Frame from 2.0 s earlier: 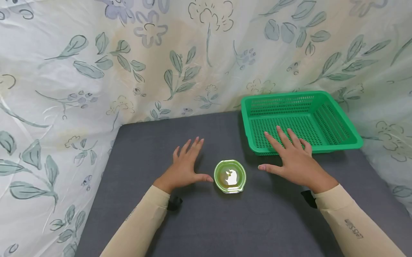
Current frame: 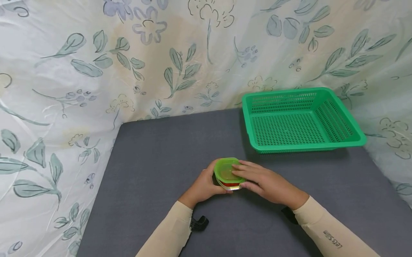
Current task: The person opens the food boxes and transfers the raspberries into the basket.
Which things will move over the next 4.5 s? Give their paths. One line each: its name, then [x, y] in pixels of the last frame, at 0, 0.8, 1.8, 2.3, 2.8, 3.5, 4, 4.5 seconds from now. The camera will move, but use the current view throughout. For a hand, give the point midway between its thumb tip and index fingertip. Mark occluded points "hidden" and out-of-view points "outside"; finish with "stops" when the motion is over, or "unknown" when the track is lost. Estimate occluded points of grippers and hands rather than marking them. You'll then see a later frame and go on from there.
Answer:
green round lid: [229, 171] [240, 157] [241, 155] [238, 155] stops
right hand: [239, 180] [249, 163] [250, 155] [253, 158] [247, 162] [231, 175] [227, 181] [227, 181]

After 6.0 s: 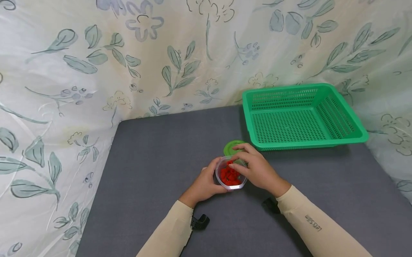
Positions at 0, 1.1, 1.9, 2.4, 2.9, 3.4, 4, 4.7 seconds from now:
red raspberry: [230, 163] [237, 152] [253, 138] [260, 135] [262, 134] [262, 135] [270, 116] [270, 116]
right hand: [232, 166] [239, 156] [257, 142] [263, 138] [265, 137] [264, 137] [263, 139] [251, 148]

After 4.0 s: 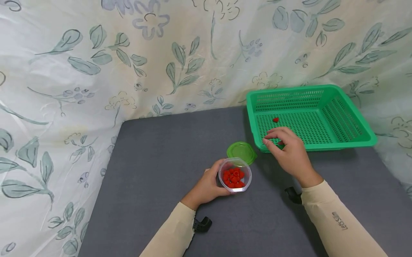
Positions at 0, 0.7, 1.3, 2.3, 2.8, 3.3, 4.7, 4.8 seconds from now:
right hand: [267, 141] [255, 150] [243, 165] [236, 177] stops

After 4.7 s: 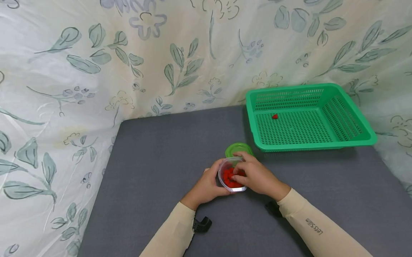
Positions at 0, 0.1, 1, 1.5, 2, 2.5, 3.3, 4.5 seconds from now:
red raspberry: hidden hidden [232, 166] [235, 161] [238, 159] [242, 158] [247, 153] [258, 142]
right hand: [235, 178] [235, 177] [236, 169] [239, 164] [242, 162] [245, 161] [250, 155] [262, 145]

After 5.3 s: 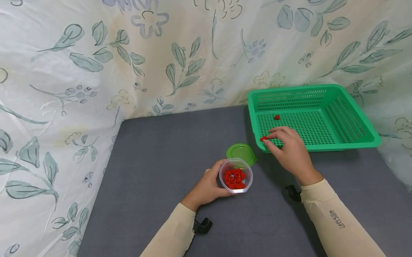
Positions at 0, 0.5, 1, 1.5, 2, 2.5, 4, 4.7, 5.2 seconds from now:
red raspberry: [263, 139] [263, 139] [260, 125] stops
right hand: [268, 142] [268, 142] [269, 142] [264, 147] [258, 154] [248, 165] [239, 176] stops

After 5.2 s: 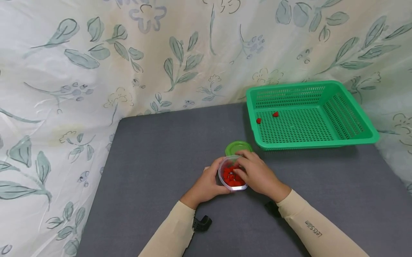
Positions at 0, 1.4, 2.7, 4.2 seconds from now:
red raspberry: hidden [239, 159] [248, 150] [261, 132]
right hand: [237, 171] [241, 161] [251, 152] [267, 140]

